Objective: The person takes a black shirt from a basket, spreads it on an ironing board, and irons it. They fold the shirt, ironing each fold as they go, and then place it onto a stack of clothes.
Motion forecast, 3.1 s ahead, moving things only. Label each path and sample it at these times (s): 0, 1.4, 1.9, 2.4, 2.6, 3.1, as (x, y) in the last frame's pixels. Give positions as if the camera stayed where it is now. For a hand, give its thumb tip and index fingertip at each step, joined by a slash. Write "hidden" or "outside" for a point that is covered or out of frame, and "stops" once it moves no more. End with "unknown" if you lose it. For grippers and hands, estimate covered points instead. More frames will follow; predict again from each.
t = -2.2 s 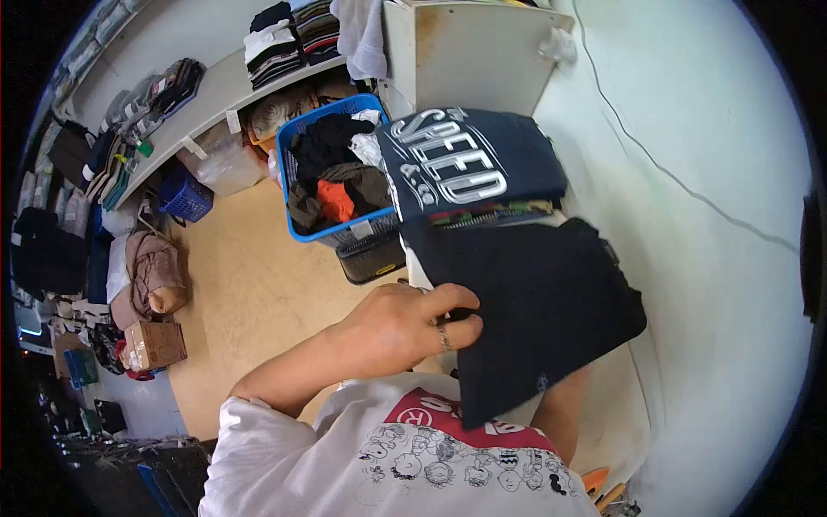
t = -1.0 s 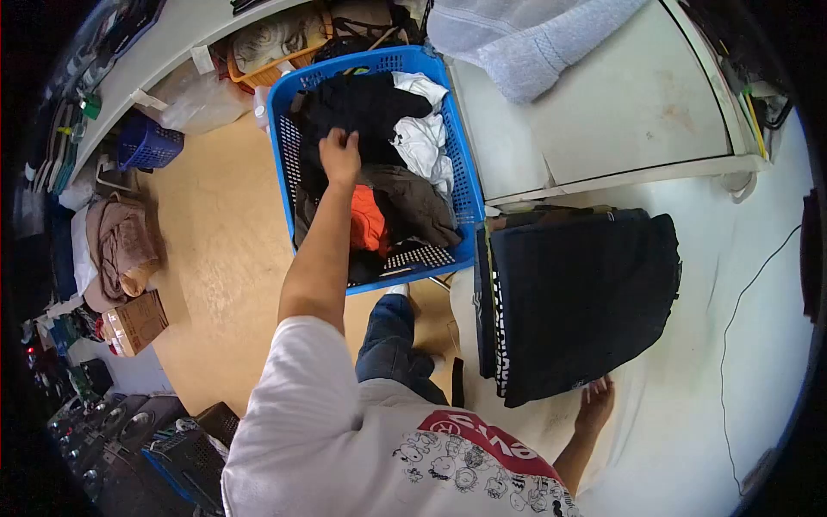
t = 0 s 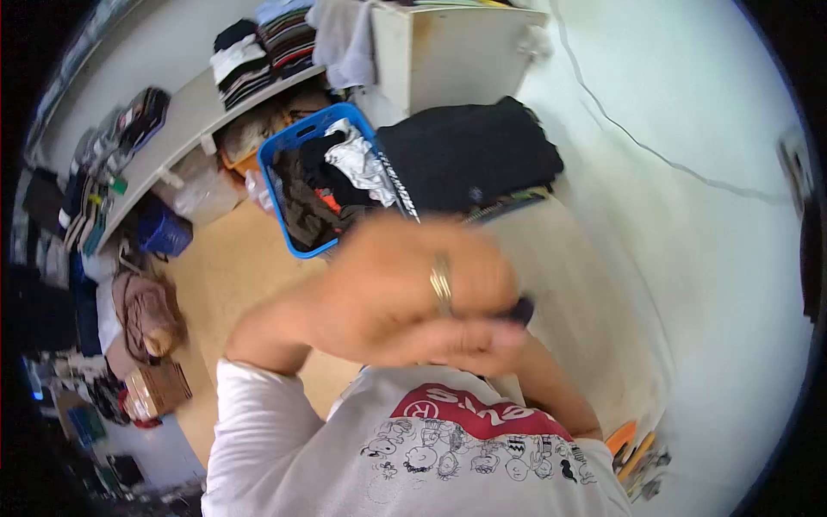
black T-shirt with red logo: (517, 313) (607, 392) (613, 415) (741, 378) (754, 405) (617, 350)
left hand: (503, 323)/(498, 296) (538, 418)/(532, 416) (539, 409)/(561, 401) (749, 149)/(744, 145) (777, 167)/(778, 143) (649, 455)/(655, 452)
right hand: (433, 353)/(430, 312) (515, 427)/(530, 401) (599, 500)/(625, 489) unknown

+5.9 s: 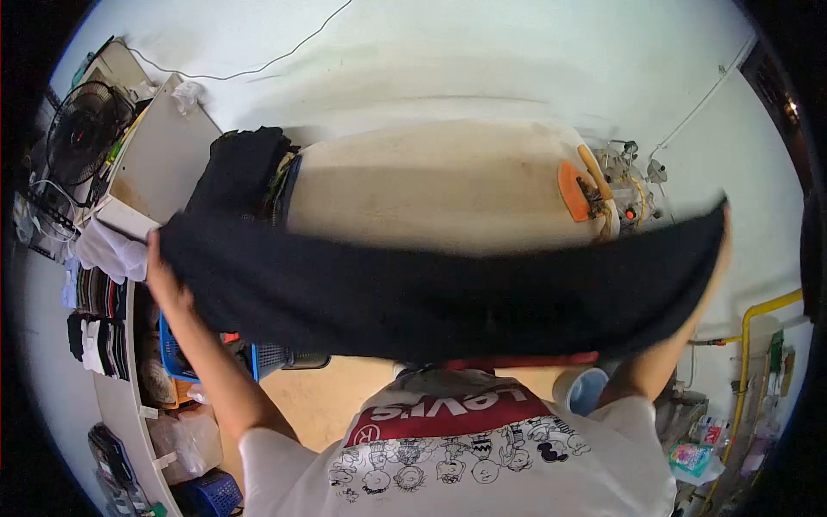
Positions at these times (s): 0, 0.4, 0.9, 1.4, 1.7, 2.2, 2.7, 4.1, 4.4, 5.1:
black T-shirt with red logo: (439, 300) (463, 198) (462, 187) (471, 217) (484, 244) (507, 281) (494, 264) (399, 294) (449, 396) (477, 176)
left hand: (154, 228)/(170, 217) (277, 175)/(271, 178) (377, 300)/(370, 299) (426, 350)/(421, 346) (435, 373)/(424, 368) (449, 400)/(447, 405) (367, 394)/(374, 379) unknown
right hand: (721, 216)/(710, 201) (603, 141)/(611, 128) (588, 157)/(585, 156) (511, 271)/(506, 255) (442, 384)/(435, 359) (458, 388)/(455, 372) (601, 287)/(602, 272) unknown

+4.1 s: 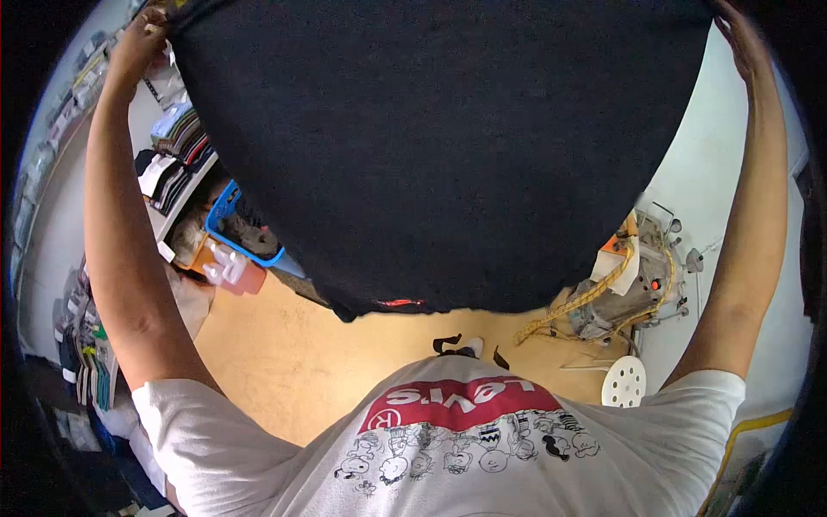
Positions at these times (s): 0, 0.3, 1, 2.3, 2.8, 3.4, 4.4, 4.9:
black T-shirt with red logo: (433, 155) (426, 204) (510, 172) (496, 225) (464, 226) (435, 203) (485, 164) (481, 180)
left hand: (166, 24)/(166, 23) (163, 45)/(165, 43) (570, 37)/(574, 27) (421, 280)/(423, 275) (349, 210)/(359, 207) (327, 97)/(329, 106) (351, 142)/(347, 148) (411, 249)/(415, 234)

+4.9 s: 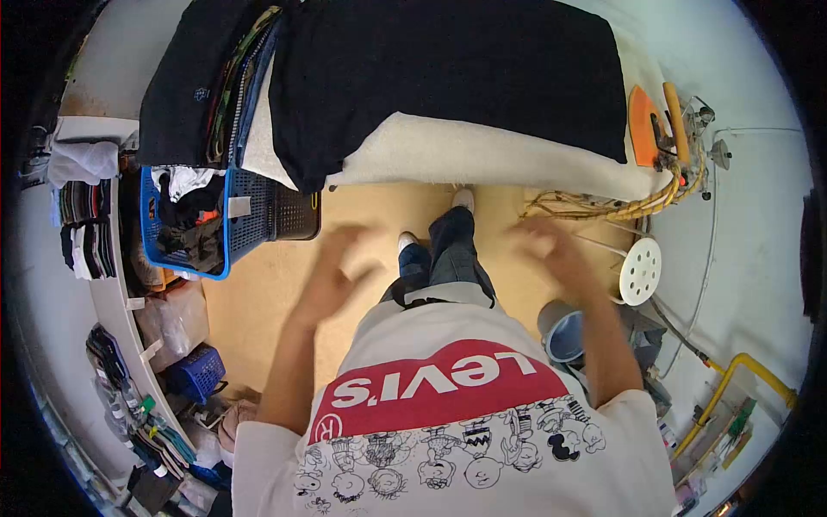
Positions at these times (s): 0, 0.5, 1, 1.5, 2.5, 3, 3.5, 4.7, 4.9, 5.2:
black T-shirt with red logo: (433, 65) (433, 65) (433, 65) (433, 65) (438, 86) (448, 127) stops
orange steam iron: (653, 127) (653, 127) (653, 127) (653, 127) (653, 127) (653, 124) (527, 45) (560, 99) (584, 67) (622, 46)
left hand: (370, 263)/(367, 236) (394, 287)/(397, 282) (398, 272)/(394, 271) (276, 222)/(284, 224) (258, 175)/(250, 172) (372, 141)/(360, 127) (356, 149)/(354, 141) (613, 34)/(619, 40) (614, 28)/(618, 32) outside
right hand: (524, 247)/(519, 230) (453, 299)/(441, 279) (461, 272)/(454, 264) (625, 179)/(626, 174) (629, 171)/(642, 167) (669, 117)/(674, 116) (530, 22)/(542, 26) (558, 102)/(565, 105) (586, 57)/(593, 67) (630, 27)/(634, 41)

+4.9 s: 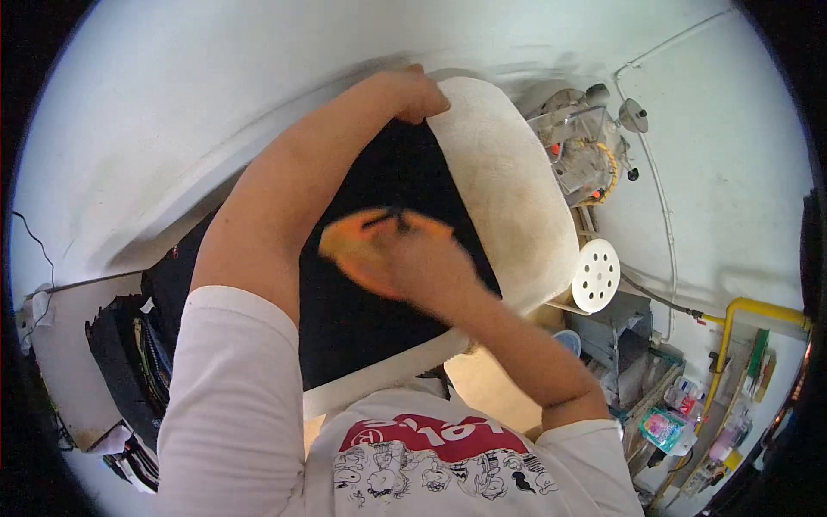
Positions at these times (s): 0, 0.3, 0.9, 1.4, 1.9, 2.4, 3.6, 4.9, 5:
black T-shirt with red logo: (336, 278) (336, 278) (336, 278) (336, 278) (336, 278) (336, 278) (304, 260) (288, 336) (281, 340)
orange steam iron: (382, 249) (432, 141) (250, 230) (204, 313) (177, 334) (199, 382) (537, 227) (534, 234) (532, 233)
left hand: (415, 108)/(424, 106) (351, 86)/(356, 77) (186, 224)/(182, 220) (161, 295)/(157, 281) (132, 324)/(131, 315) (202, 413)/(202, 412) (206, 416)/(214, 415) (197, 380)/(188, 378) (186, 372)/(181, 368)
right hand: (369, 261)/(392, 244) (424, 113)/(447, 114) (229, 231)/(245, 200) (189, 319)/(192, 292) (164, 341)/(163, 316) (192, 391)/(185, 367) (490, 252)/(517, 237) (557, 206)/(560, 203) (551, 201)/(554, 200)

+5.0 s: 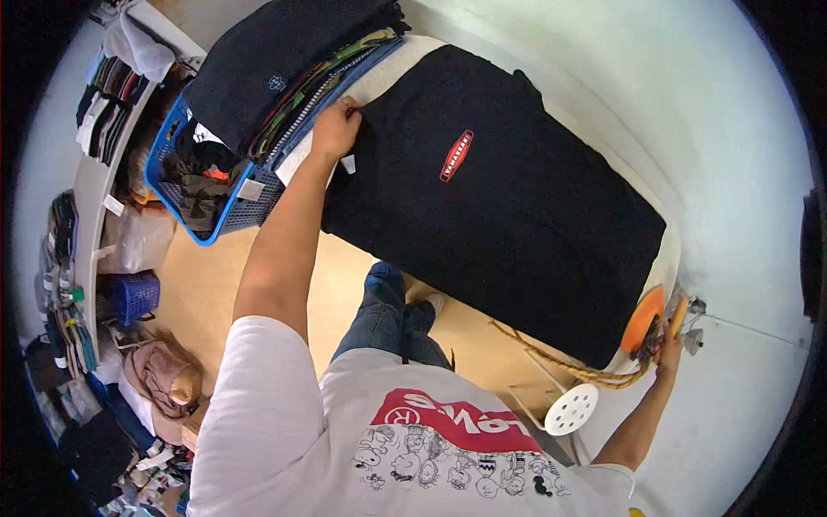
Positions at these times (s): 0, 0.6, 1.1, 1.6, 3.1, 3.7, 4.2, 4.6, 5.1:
black T-shirt with red logo: (501, 207) (438, 175) (474, 209) (518, 227) (518, 227) (518, 227) (489, 224) (498, 213) (521, 208)
orange steam iron: (653, 323) (396, 113) (345, 123) (352, 208) (608, 249) (627, 234) (617, 192) (583, 117) (667, 243)
left hand: (359, 110)/(351, 102) (345, 111)/(343, 110) (321, 217)/(317, 199) (287, 213)/(278, 196) (664, 219)/(661, 214) (559, 135)/(555, 121) (523, 78)/(522, 70) (518, 67)/(524, 62) (393, 95)/(390, 74)
right hand: (666, 319)/(664, 322) (402, 98)/(426, 92) (339, 110)/(368, 101) (341, 239)/(359, 210) (604, 261)/(604, 254) (629, 249)/(630, 237) (621, 207)/(621, 195) (585, 110)/(586, 111) (679, 238)/(676, 249)

